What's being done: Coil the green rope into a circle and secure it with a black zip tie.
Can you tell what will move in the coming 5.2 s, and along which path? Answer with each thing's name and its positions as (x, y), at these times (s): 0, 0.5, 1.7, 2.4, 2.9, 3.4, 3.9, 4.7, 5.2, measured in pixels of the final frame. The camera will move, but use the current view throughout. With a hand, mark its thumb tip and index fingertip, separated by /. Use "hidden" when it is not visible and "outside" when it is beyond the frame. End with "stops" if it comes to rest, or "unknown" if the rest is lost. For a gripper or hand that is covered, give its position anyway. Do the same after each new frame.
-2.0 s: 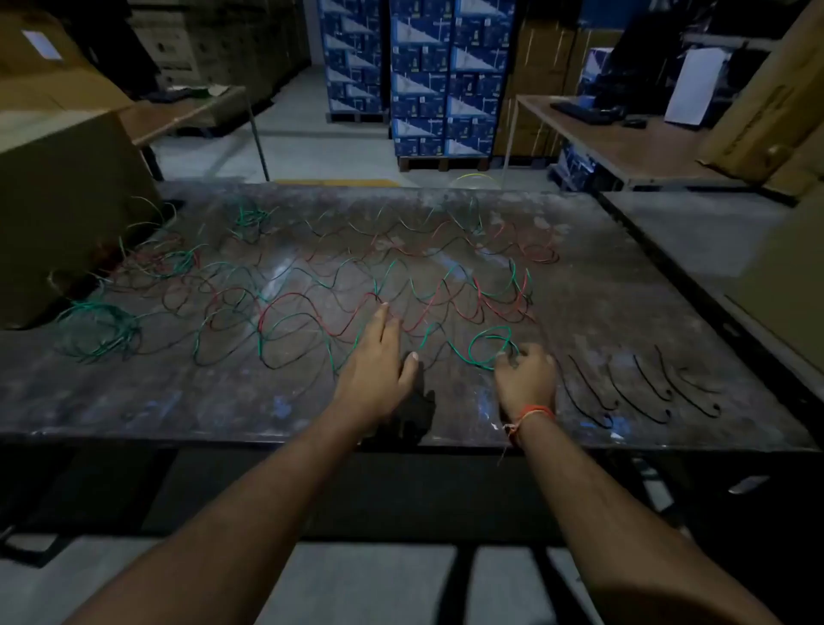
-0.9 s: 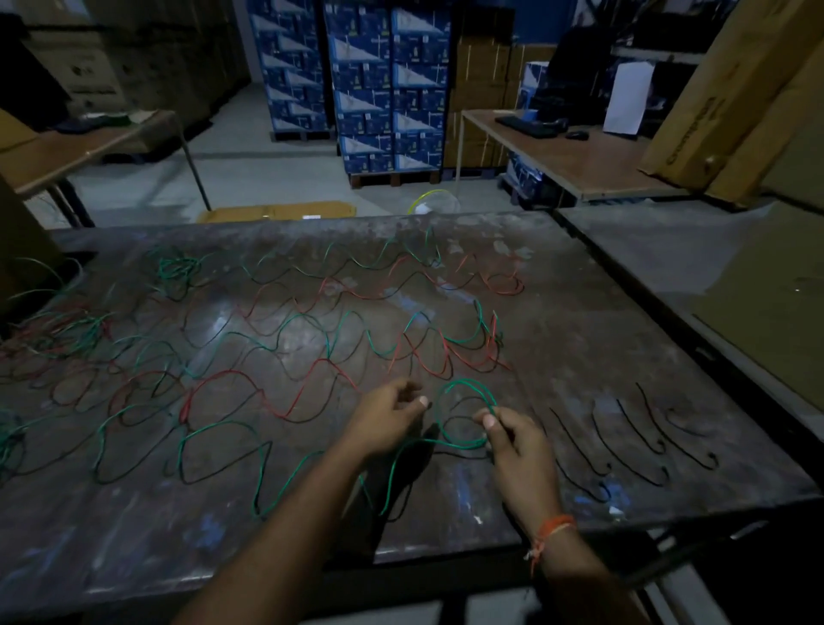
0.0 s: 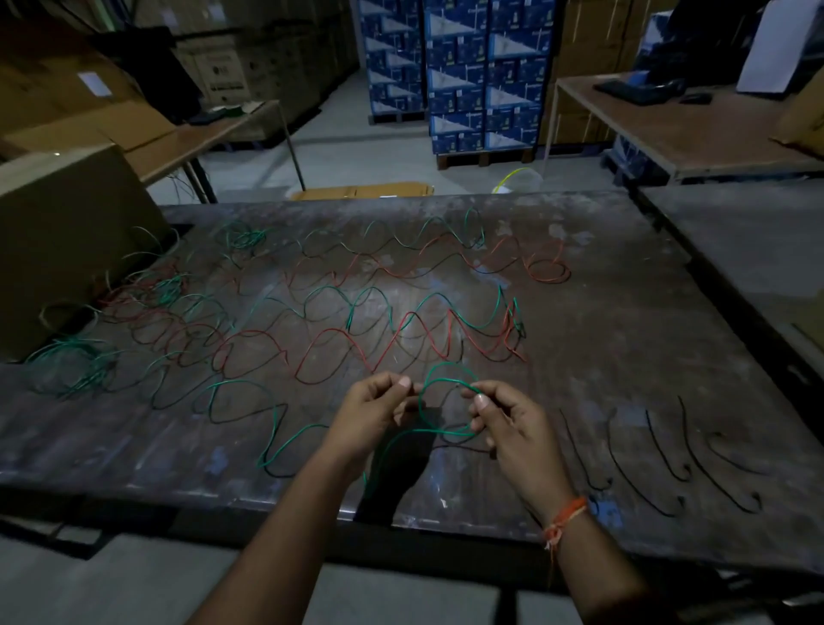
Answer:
green rope: (448, 407) (426, 400) (269, 385) (251, 368) (257, 382) (281, 451) (251, 603) (152, 590) (115, 510)
left hand: (410, 385)/(419, 395) (405, 362)/(421, 375) (252, 351)/(242, 369) (112, 342)/(60, 333) (109, 367)/(109, 374) (154, 448)/(159, 445) (160, 567)/(182, 555) (106, 555)/(73, 605) (26, 499)/outside
right hand: (478, 399)/(465, 392) (458, 393)/(444, 388) (273, 368)/(267, 379) (205, 323)/(227, 351) (228, 343)/(224, 368) (277, 417)/(265, 444) (283, 531)/(268, 580) (197, 516)/(185, 521) (221, 459)/(201, 472)

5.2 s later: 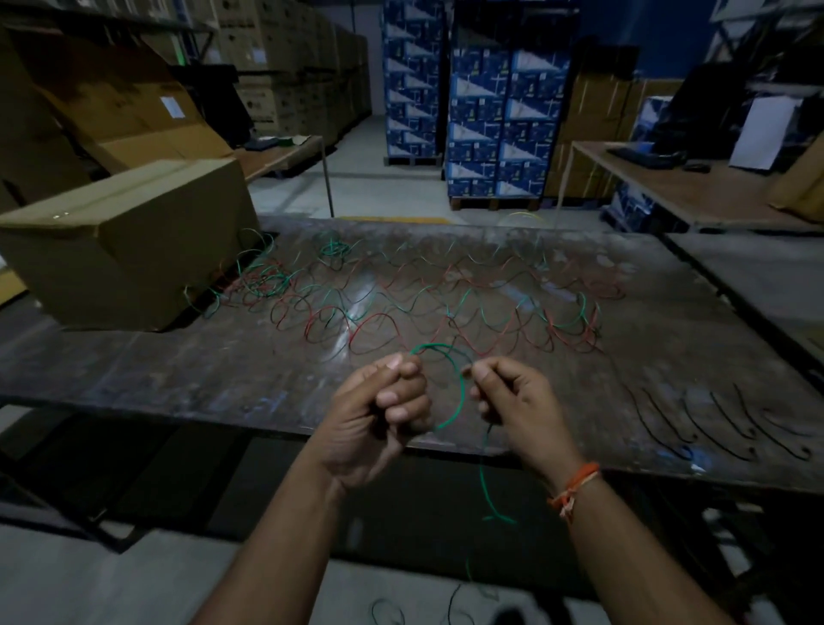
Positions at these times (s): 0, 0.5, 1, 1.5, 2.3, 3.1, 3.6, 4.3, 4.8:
green rope: (435, 385) (353, 350) (381, 397) (410, 411) (417, 422) (366, 411) (400, 429) (381, 417) (401, 392)
left hand: (407, 364)/(410, 375) (328, 326)/(323, 326) (379, 360)/(395, 375) (392, 379)/(401, 397) (402, 381)/(396, 400) (349, 361)/(371, 369) (386, 398)/(398, 427) (355, 388)/(352, 406) (374, 362)/(376, 380)
right hand: (476, 369)/(464, 376) (472, 446)/(475, 448) (415, 409)/(408, 400) (425, 378)/(424, 375) (444, 397)/(435, 403) (437, 464)/(427, 460) (415, 393)/(415, 388) (454, 536)/(463, 544) (446, 408)/(436, 431)

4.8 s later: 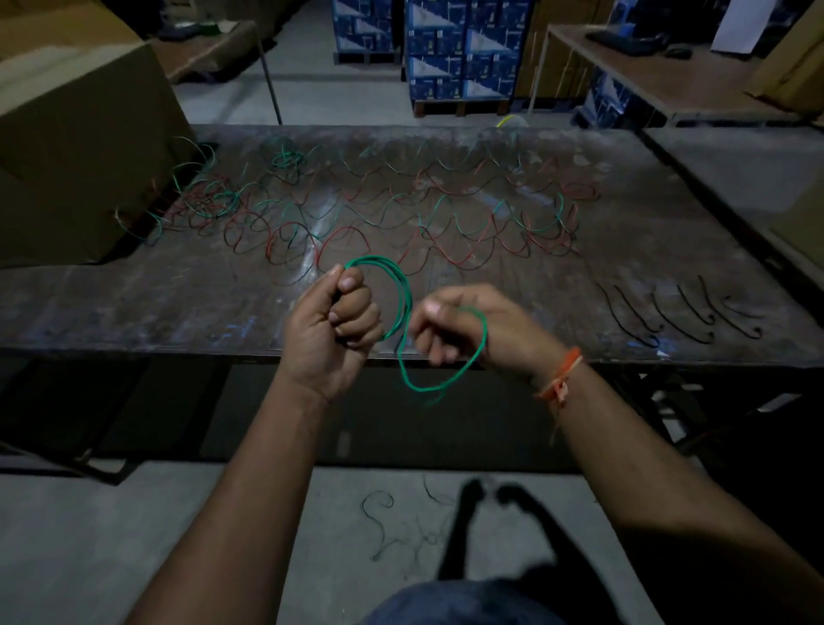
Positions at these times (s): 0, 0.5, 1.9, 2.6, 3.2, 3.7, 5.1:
green rope: (379, 299) (373, 302) (420, 323) (492, 265) (379, 231) (414, 233) (432, 224)
left hand: (345, 269)/(349, 287) (347, 275)/(350, 291) (399, 296)/(400, 302) (480, 237)/(488, 246) (356, 212)/(363, 207) (406, 214)/(420, 233) (414, 191)/(420, 196)
right hand: (427, 314)/(418, 337) (500, 373)/(503, 379) (436, 306)/(425, 309) (502, 223)/(506, 249) (491, 297)/(492, 289) (424, 211)/(413, 197) (446, 195)/(436, 222)

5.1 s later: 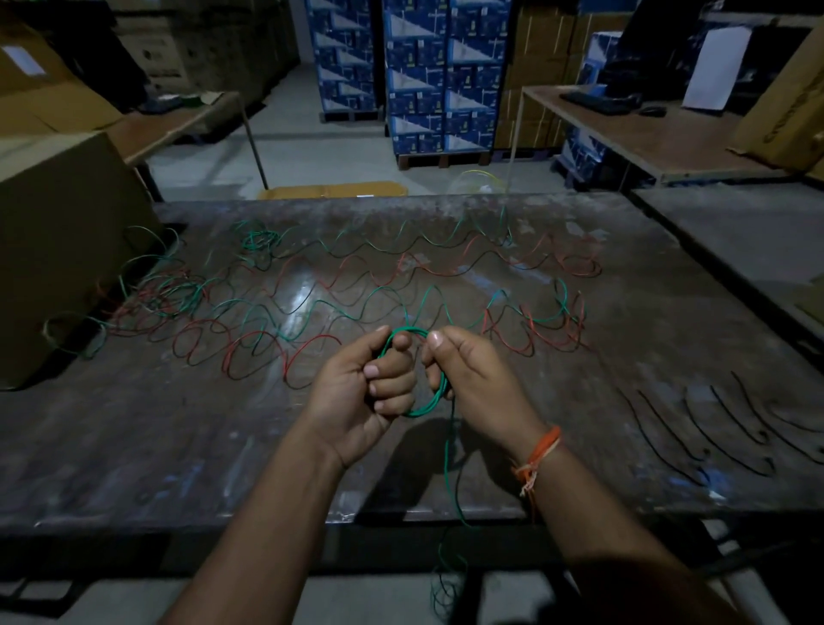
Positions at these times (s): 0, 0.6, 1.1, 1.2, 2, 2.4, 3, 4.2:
green rope: (416, 371) (327, 337) (359, 360) (370, 368) (397, 398) (402, 413) (411, 409) (348, 391)
left hand: (391, 329)/(399, 342) (295, 314)/(293, 321) (338, 328)/(358, 341) (359, 334)/(381, 352) (374, 362)/(376, 386) (379, 374)/(380, 392) (399, 366)/(396, 387) (327, 356)/(352, 373)
right hand: (432, 331)/(421, 363) (460, 428)/(460, 422) (430, 400)/(416, 397) (418, 386)/(406, 381) (424, 353)/(425, 397) (421, 352)/(408, 400) (431, 356)/(435, 387) (367, 417)/(359, 415)

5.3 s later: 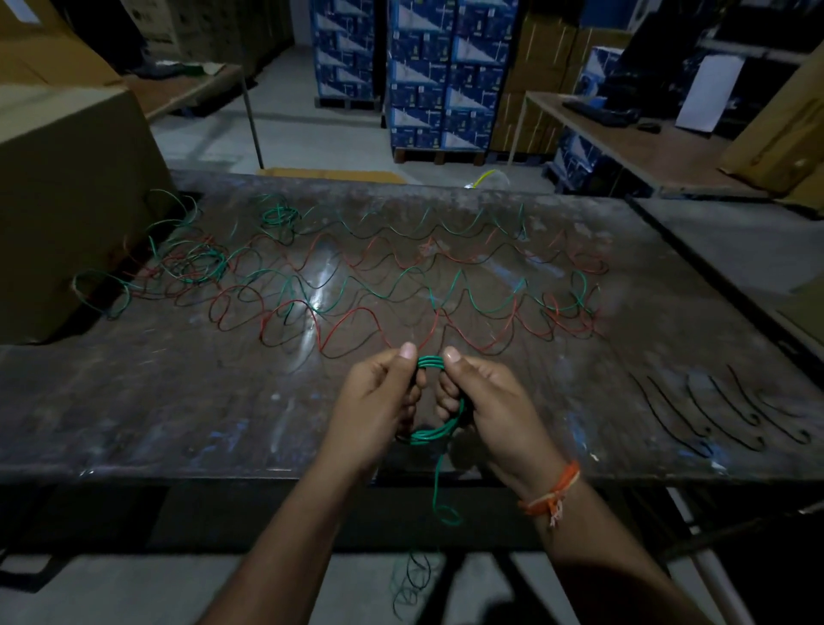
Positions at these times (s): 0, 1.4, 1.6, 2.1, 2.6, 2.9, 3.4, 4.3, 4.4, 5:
green rope: (433, 399) (483, 425) (491, 428) (488, 438) (492, 441) (462, 432) (490, 417) (439, 438) (435, 434) (441, 423)
left hand: (410, 344)/(421, 384) (489, 407)/(505, 440) (511, 409)/(524, 446) (484, 405)/(498, 441) (481, 406)/(496, 422) (427, 394)/(447, 407) (482, 387)/(493, 417) (421, 401)/(433, 424) (416, 399)/(425, 421) (425, 376)/(418, 411)
right hand: (446, 349)/(450, 393) (618, 517)/(619, 519) (595, 471)/(593, 479) (572, 548)/(563, 536) (557, 469)/(561, 457) (568, 483)/(567, 484) (545, 462)/(516, 447) (452, 380)/(458, 415) (450, 371)/(463, 416) (448, 362)/(449, 400)

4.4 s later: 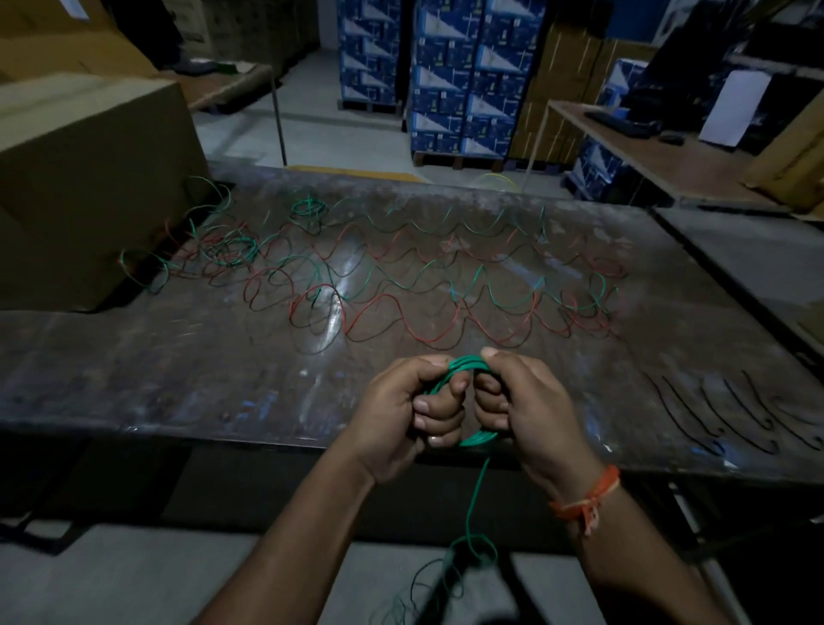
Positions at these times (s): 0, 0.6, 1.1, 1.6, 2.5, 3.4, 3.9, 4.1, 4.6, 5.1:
green rope: (466, 401) (471, 393) (451, 373) (431, 350) (442, 352) (457, 362) (394, 324) (407, 329) (419, 346) (441, 368)
left hand: (451, 368)/(460, 386) (459, 348)/(452, 379) (425, 325)/(435, 353) (399, 309)/(403, 332) (431, 316)/(442, 354) (435, 319)/(434, 340) (364, 288)/(373, 301) (391, 303)/(399, 316) (410, 321)/(427, 351) (417, 327)/(429, 361)
right hand: (481, 347)/(492, 387) (477, 340)/(479, 373) (474, 335)/(483, 372) (463, 361)/(461, 358) (449, 320)/(444, 307) (472, 311)/(463, 352) (476, 416)/(474, 412) (448, 407)/(439, 397) (447, 342)/(444, 337) (456, 337)/(451, 329)

